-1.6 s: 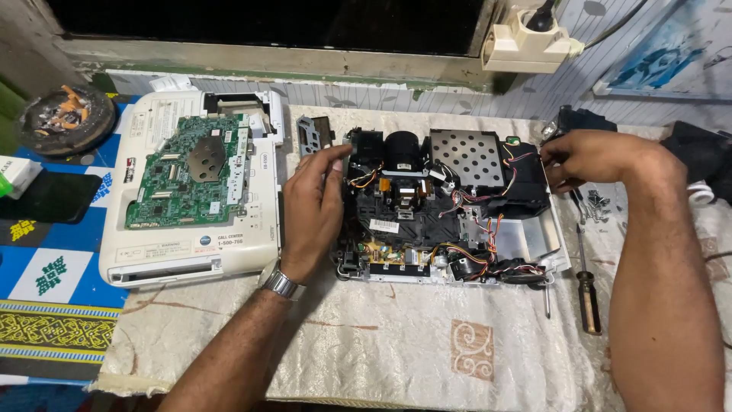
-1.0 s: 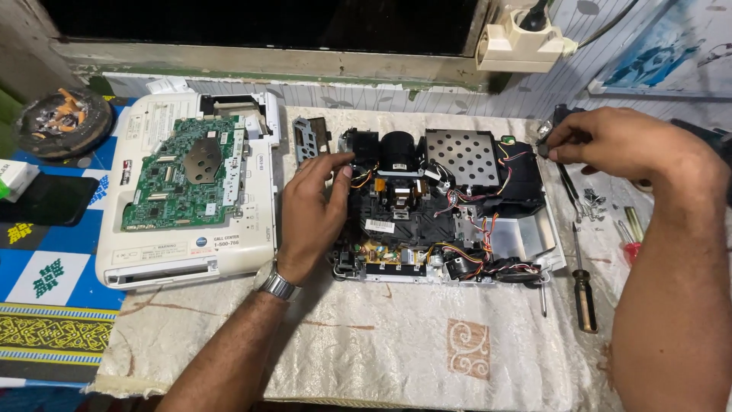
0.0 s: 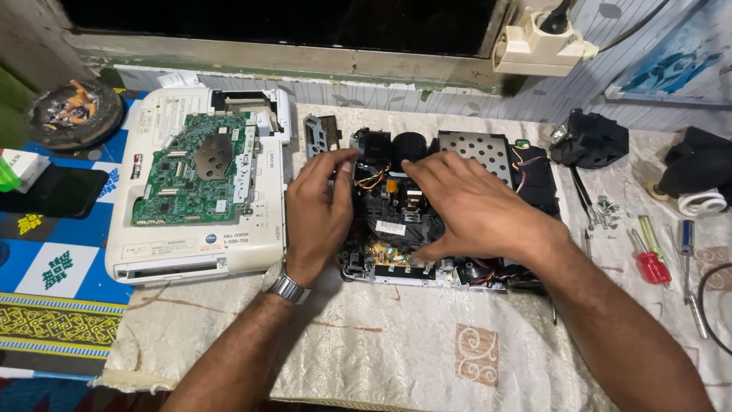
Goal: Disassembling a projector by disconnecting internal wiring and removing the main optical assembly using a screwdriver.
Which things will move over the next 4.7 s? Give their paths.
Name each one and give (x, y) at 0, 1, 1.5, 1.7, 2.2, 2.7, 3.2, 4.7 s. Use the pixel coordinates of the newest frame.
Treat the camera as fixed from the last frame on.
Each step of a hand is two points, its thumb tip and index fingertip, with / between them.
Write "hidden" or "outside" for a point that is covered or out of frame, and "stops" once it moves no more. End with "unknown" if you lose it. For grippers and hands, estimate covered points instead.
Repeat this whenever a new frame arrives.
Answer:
black optical assembly with lens: (409, 206) (411, 197) (412, 196) (411, 193) (417, 193) (416, 199) (412, 202) (446, 220)
left hand: (346, 167)/(354, 152) (356, 171)/(365, 163) (349, 163)/(362, 154) (350, 161)/(361, 152) (371, 170)/(369, 150) (370, 169)/(373, 157) (373, 174)/(380, 170) (439, 221)/(447, 204)
right hand: (416, 265)/(404, 164) (423, 259)/(424, 170) (426, 258)/(426, 166) (428, 259)/(428, 163) (422, 263)/(428, 160) (419, 265)/(425, 166) (418, 266)/(421, 167) (515, 232)/(501, 217)

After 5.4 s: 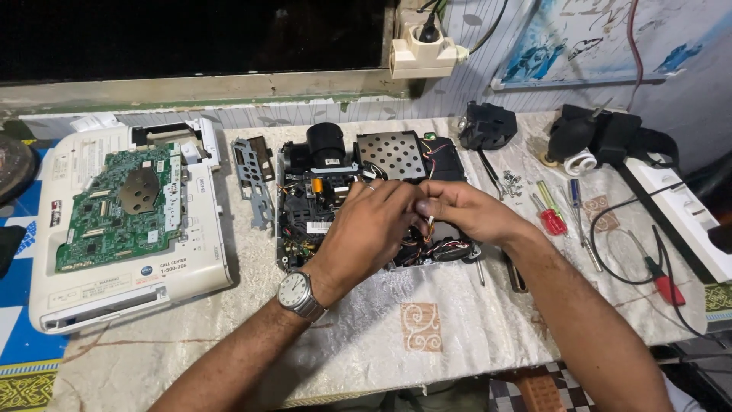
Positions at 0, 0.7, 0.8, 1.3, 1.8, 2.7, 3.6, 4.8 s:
multicolored wire bundle with white connector: (427, 229) (429, 226) (428, 225) (419, 228) (420, 230) (420, 229) (413, 229) (411, 233)
left hand: (410, 219)/(412, 213) (419, 223)/(428, 207) (418, 223)/(427, 201) (409, 235)/(418, 217) (409, 233)/(413, 228) (412, 214)/(419, 215) (405, 217)/(414, 219) (395, 226)/(406, 226)
right hand: (419, 204)/(412, 214) (438, 218)/(414, 212) (436, 221)/(412, 210) (435, 220)/(422, 204) (431, 218)/(423, 202) (427, 239)/(418, 201) (416, 228)/(411, 196) (430, 225)/(420, 211)

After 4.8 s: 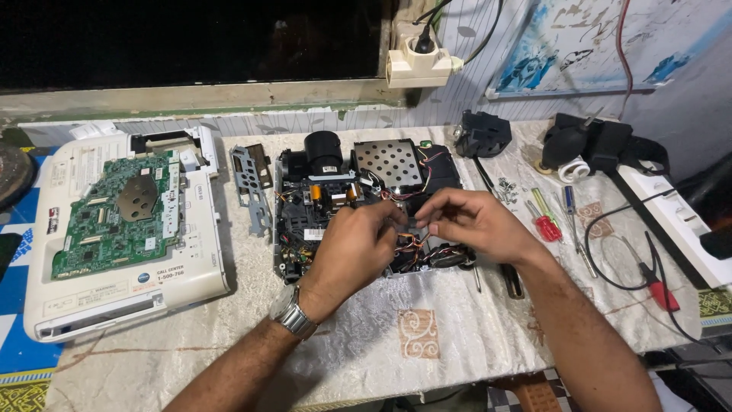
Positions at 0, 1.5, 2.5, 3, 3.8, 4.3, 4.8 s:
multicolored wire bundle with white connector: (409, 239) (416, 241) (430, 224) (426, 228) (439, 229) (424, 234) (421, 228)
left hand: (393, 232)/(404, 233) (418, 216)/(412, 226) (423, 237)/(429, 219) (412, 236)/(430, 219) (413, 234)/(428, 221) (423, 247)/(429, 241) (406, 240)/(416, 237)
right hand: (428, 232)/(418, 218) (416, 239)/(406, 232) (428, 224)/(432, 226) (424, 239)/(425, 227) (441, 228)/(433, 227) (443, 213)/(440, 164) (444, 202)/(446, 169)

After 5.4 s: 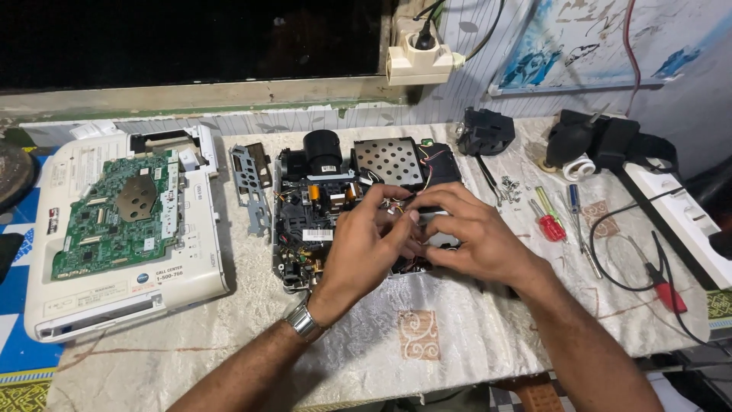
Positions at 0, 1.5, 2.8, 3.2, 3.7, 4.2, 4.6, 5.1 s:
left hand: (414, 219)/(412, 197) (393, 255)/(405, 255) (407, 271)/(397, 255) (402, 255)/(403, 248) (397, 261)/(402, 252) (396, 256)/(400, 252) (398, 257)/(403, 253) (413, 262)/(398, 256)
right hand: (419, 246)/(428, 241) (422, 243)/(428, 244) (420, 239)/(422, 232) (414, 242)/(418, 236) (422, 241)/(430, 244) (417, 252)/(424, 259) (421, 285)/(427, 282) (418, 251)/(417, 237)

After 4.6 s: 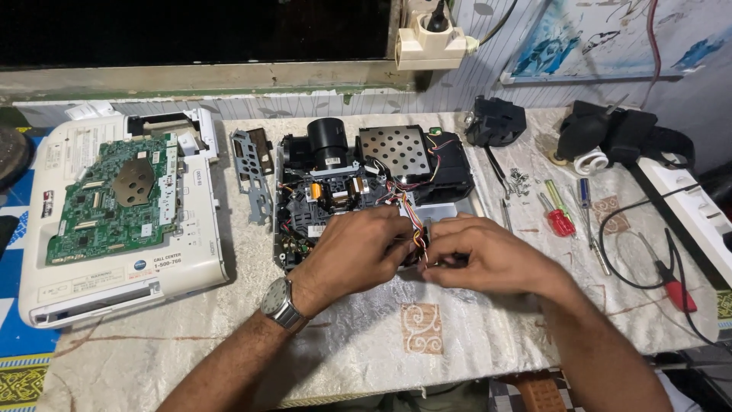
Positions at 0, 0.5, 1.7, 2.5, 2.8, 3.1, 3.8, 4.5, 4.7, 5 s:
black optical assembly with lens: (341, 201) (341, 201) (341, 201) (331, 205) (334, 203) (335, 203) (332, 198) (342, 187) (347, 187) (352, 192)
multicolored wire bundle with white connector: (420, 237) (415, 227) (417, 233) (400, 247) (401, 246) (401, 247) (409, 237) (424, 236) (433, 235) (448, 227)
left hand: (403, 248)/(408, 244) (418, 255)/(403, 248) (366, 182)/(384, 174) (310, 263)/(298, 153) (317, 259)/(308, 151) (319, 256)/(312, 148) (320, 259)/(301, 145) (326, 242)/(304, 132) (331, 235)/(302, 138) (349, 241)/(301, 162)
right hand: (426, 278)/(432, 275) (424, 243)/(423, 229) (429, 218)/(419, 198) (406, 245)/(400, 191) (405, 249)/(406, 193) (409, 248)/(407, 193) (423, 237)/(418, 182) (427, 223)/(427, 171) (430, 215)/(439, 161) (440, 215)/(461, 156)

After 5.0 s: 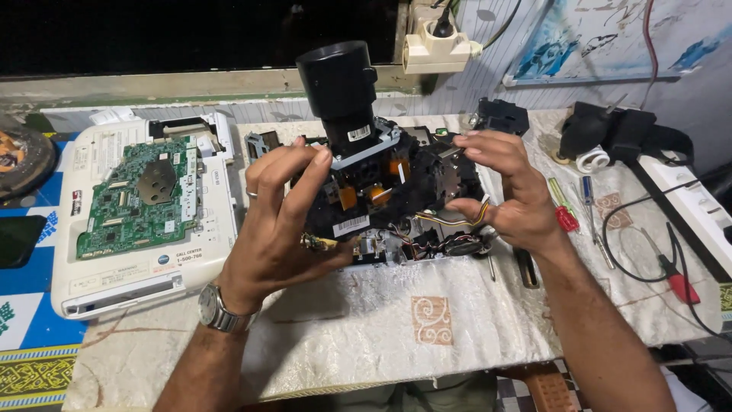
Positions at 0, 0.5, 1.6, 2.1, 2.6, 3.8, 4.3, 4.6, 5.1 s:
black optical assembly with lens: (373, 183) (368, 176) (357, 184) (368, 190) (369, 192) stops
multicolored wire bundle with white connector: (457, 222) (504, 236) (447, 201) (451, 217) (452, 221) (455, 223) stops
left hand: (364, 235)/(323, 159) (355, 251)/(247, 141) (359, 239)/(297, 156) (365, 247)/(315, 168) (367, 251)/(319, 172) (367, 251)/(340, 225) (367, 251)/(325, 213) (369, 253)/(331, 201) (370, 255)/(332, 202)
right hand: (449, 210)/(469, 154) (545, 189)/(531, 113) (435, 194)/(437, 166) (441, 207)/(446, 172) (445, 205)/(447, 176) (447, 205)/(450, 180) stops

